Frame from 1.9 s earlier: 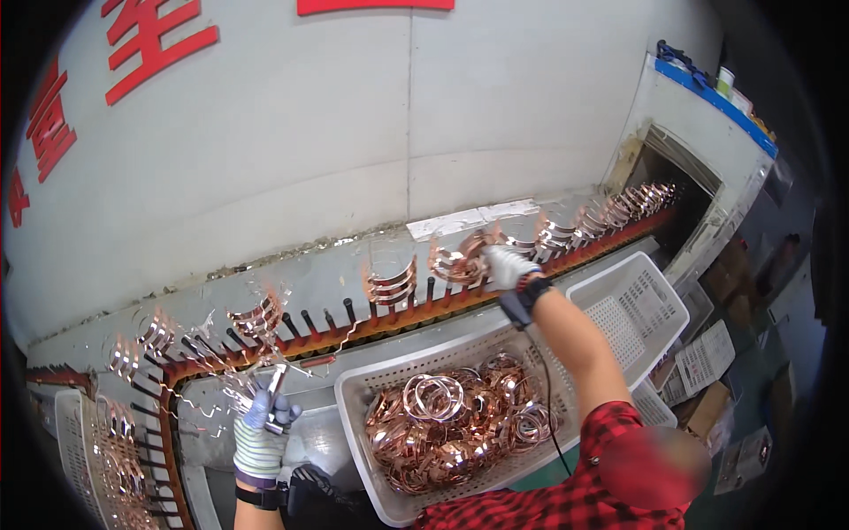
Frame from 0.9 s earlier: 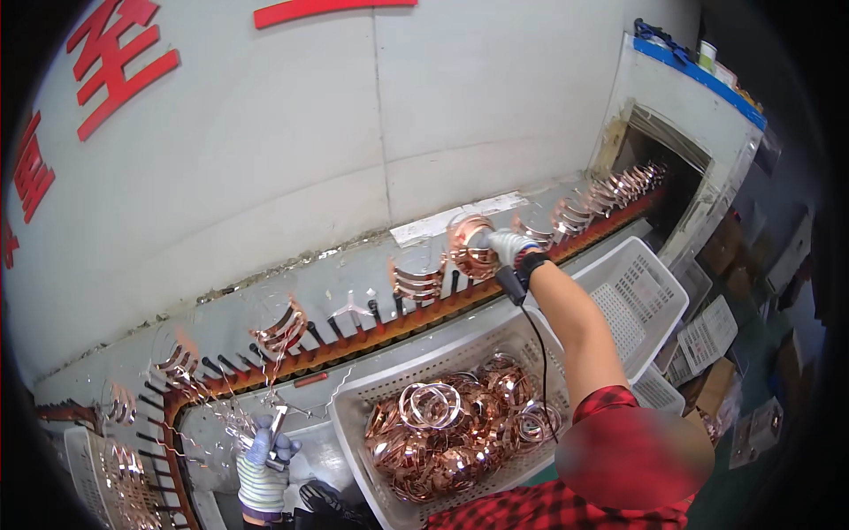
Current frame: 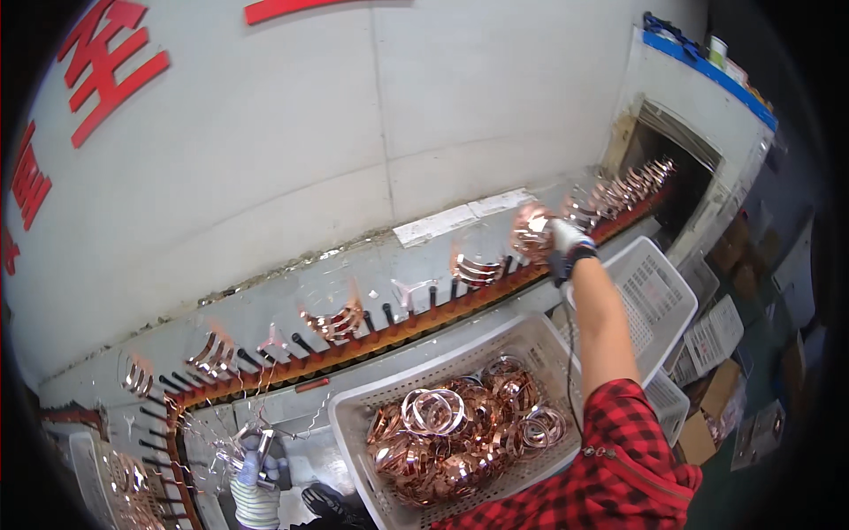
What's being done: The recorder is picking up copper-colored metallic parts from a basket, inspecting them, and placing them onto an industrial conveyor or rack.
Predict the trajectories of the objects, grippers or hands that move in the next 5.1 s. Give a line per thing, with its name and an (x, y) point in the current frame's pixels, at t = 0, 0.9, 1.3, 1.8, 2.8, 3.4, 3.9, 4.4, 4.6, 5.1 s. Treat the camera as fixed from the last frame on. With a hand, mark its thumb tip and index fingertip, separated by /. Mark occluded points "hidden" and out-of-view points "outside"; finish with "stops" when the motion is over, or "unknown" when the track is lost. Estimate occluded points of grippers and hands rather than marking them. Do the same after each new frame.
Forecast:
bunch of wavy metal wire holders: (247, 441) (410, 387) (367, 436) (216, 470) (280, 439) (425, 395) (526, 342) (599, 309) (603, 291) (656, 264)
bunch of copper rings: hidden hidden hidden hidden (551, 205) (551, 205) (543, 202) (672, 173) (649, 191) (646, 171)
left hand: (248, 454)/(253, 443) (409, 397)/(415, 387) (402, 458)/(398, 430) (268, 491)/(248, 448) (335, 465)/(322, 414) (487, 415)/(460, 373) (579, 356)/(545, 325) (635, 329)/(610, 304) (639, 310)/(617, 291) (680, 280)/(647, 260)
right hand: (551, 236)/(549, 231) (596, 358)/(610, 325) (605, 335)/(615, 306) (599, 295)/(599, 283) (495, 509)/(466, 496) (554, 184)/(539, 207) (534, 186)/(538, 206) (655, 154)/(645, 147) (630, 186)/(617, 192) (628, 163)/(620, 137)

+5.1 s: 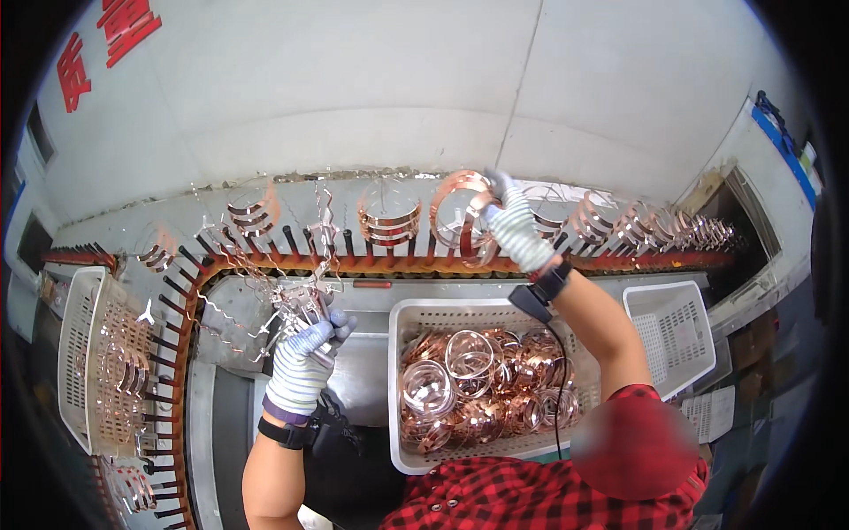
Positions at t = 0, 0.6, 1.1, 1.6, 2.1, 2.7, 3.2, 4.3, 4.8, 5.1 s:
bunch of wavy metal wire holders: (300, 301) (325, 300) (339, 311) (339, 312) (380, 310) (458, 314) (526, 302) (621, 286) (643, 299) (658, 298)
bunch of copper rings: (464, 215) (569, 213) (644, 219) (596, 220) (698, 235) (658, 227) (685, 273) hidden hidden hidden
left hand: (322, 325)/(324, 297) (353, 329)/(360, 315) (360, 334)/(364, 323) (361, 337)/(359, 319) (402, 334)/(396, 319) (478, 335)/(469, 323) (543, 322)/(533, 315) (632, 302)/(627, 296) (654, 313)/(647, 313) (665, 311)/(660, 310)
right hand: (477, 200)/(484, 169) (577, 206)/(561, 209) (667, 200)/(656, 190) (598, 212)/(591, 207) (705, 224)/(699, 215) (669, 223)/(668, 221) (685, 249)/(677, 247) (661, 301)/(666, 293) (668, 301)/(675, 293) (670, 301)/(678, 292)

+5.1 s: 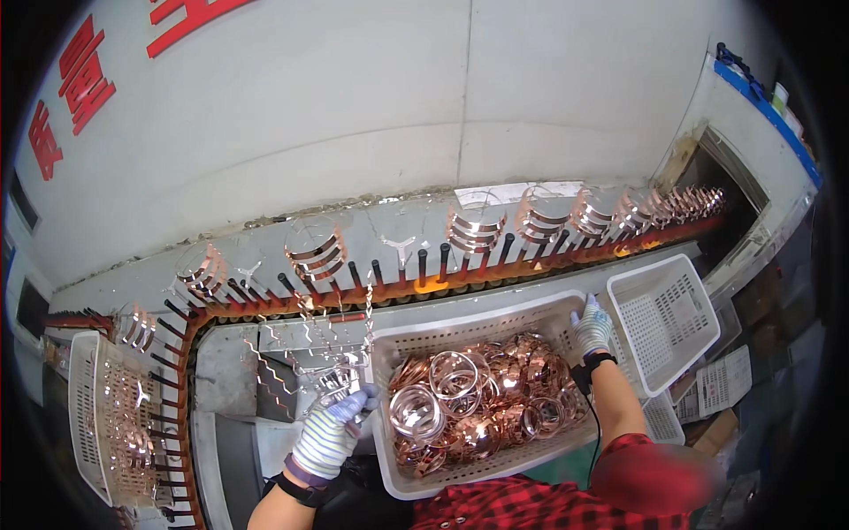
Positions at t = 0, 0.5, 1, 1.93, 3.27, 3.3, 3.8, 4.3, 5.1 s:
bunch of wavy metal wire holders: (337, 376) (396, 354) (451, 354) (530, 338) (618, 294) (622, 293) (638, 288) (653, 284) (696, 266)
bunch of copper rings: (541, 219) (543, 209) (656, 195) (698, 200) (717, 218) (716, 218) (694, 203) (722, 211) hidden
left hand: (356, 395)/(363, 389) (424, 373)/(425, 365) (475, 370)/(477, 361) (549, 353)/(544, 347) (634, 309)/(625, 305) (636, 308)/(627, 305) (649, 303)/(640, 297) (664, 298)/(654, 291) (704, 278)/(695, 274)
right hand: (576, 315)/(592, 296) (536, 199)/(523, 209) (655, 188)/(653, 178) (702, 195)/(698, 195) (718, 217)/(711, 219) (717, 217)/(710, 219) (690, 203)/(687, 206) (724, 204)/(721, 196) (709, 206)/(709, 197)

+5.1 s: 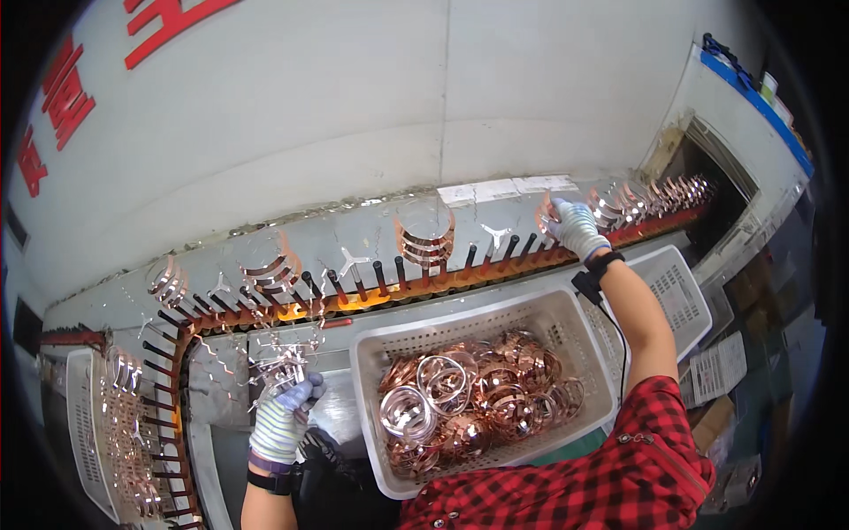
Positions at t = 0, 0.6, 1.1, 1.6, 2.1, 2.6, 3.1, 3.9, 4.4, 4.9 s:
bunch of wavy metal wire holders: (283, 367) (347, 320) (196, 371) (218, 279) (342, 127) (379, 96) (417, 91) (472, 79) (493, 85) (519, 82)
clear plastic rings: (562, 215) (562, 211) (287, 224) hidden hidden hidden hidden hidden hidden hidden
single copper ring: hidden hidden hidden hidden (427, 120) (443, 51) hidden hidden hidden hidden
bunch of copper rings: hidden hidden hidden hidden hidden hidden (592, 83) (592, 83) (593, 79) (620, 114)
left hand: (303, 387)/(302, 375) (389, 350)/(398, 346) (235, 359)/(231, 351) (272, 280)/(270, 274) (366, 136)/(369, 140) (398, 105)/(398, 108) (437, 101)/(435, 104) (490, 91)/(487, 96) (508, 96)/(506, 102) (536, 94)/(532, 100)
right hand: (547, 223)/(555, 205) (568, 177)/(561, 168) (274, 178)/(304, 185) (170, 156)/(151, 184) (441, 132)/(432, 157) (443, 76)/(438, 76) (526, 96)/(509, 120) (579, 118)/(571, 129) (598, 87)/(592, 75) (614, 122)/(612, 123)

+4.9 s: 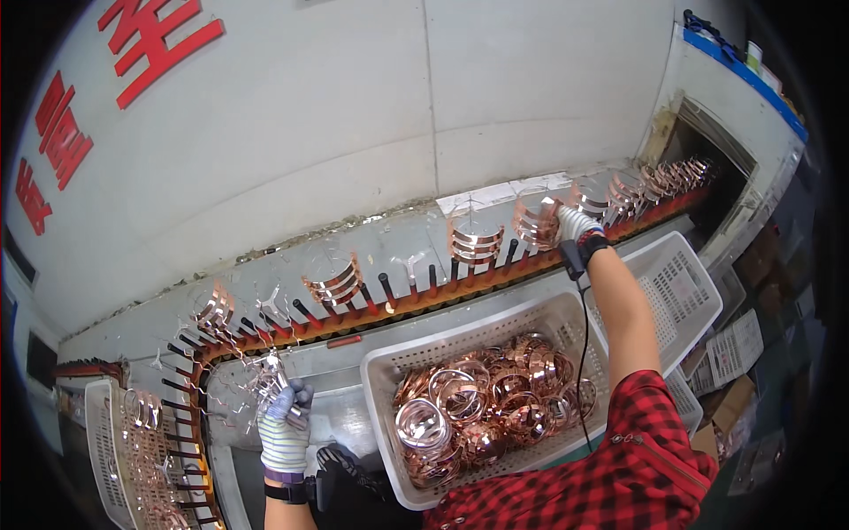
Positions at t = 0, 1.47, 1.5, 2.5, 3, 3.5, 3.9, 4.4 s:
bunch of wavy metal wire holders: (268, 376) (342, 386) (344, 385) (334, 404) (354, 523) outside outside hidden
bunch of copper rings: (549, 220) (627, 283) (615, 295) hidden hidden hidden hidden hidden
left hand: (286, 390)/(293, 386) (380, 393)/(383, 383) (383, 393)/(388, 383) (375, 418)/(379, 404) (413, 527)/(399, 508) outside outside unknown
right hand: (544, 226)/(544, 221) (626, 269)/(620, 251) (620, 288)/(613, 269) (626, 288)/(633, 269) (627, 286)/(628, 268) (589, 301)/(587, 281) (552, 432)/(542, 412) outside

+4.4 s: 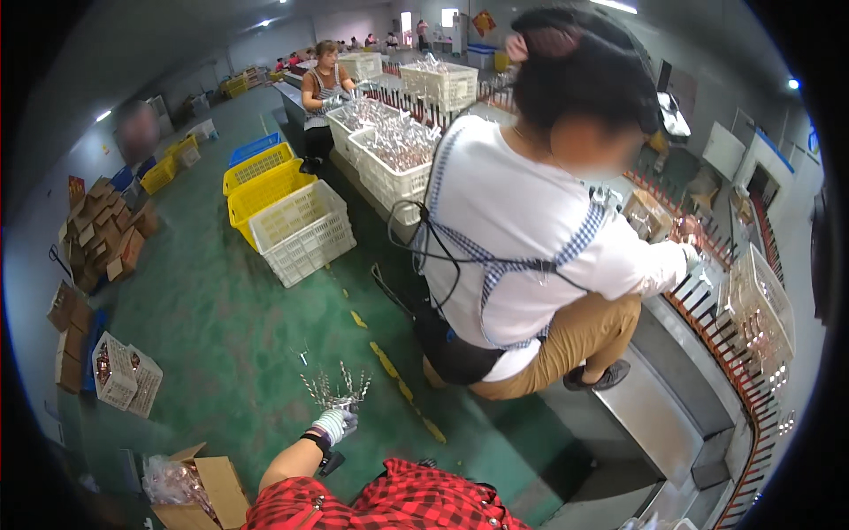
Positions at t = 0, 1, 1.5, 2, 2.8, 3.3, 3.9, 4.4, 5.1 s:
bunch of wavy metal wire holders: (340, 397) (391, 134) (399, 141) hidden hidden hidden hidden hidden hidden
left hand: (352, 415)/(350, 409) (397, 147)/(384, 148) (382, 169)/(385, 163) (353, 287)/(351, 288) (656, 488)/(662, 488) unknown
right hand: (631, 508)/(650, 502) (420, 496)/(437, 502) (409, 484)/(425, 490) outside outside outside outside outside outside

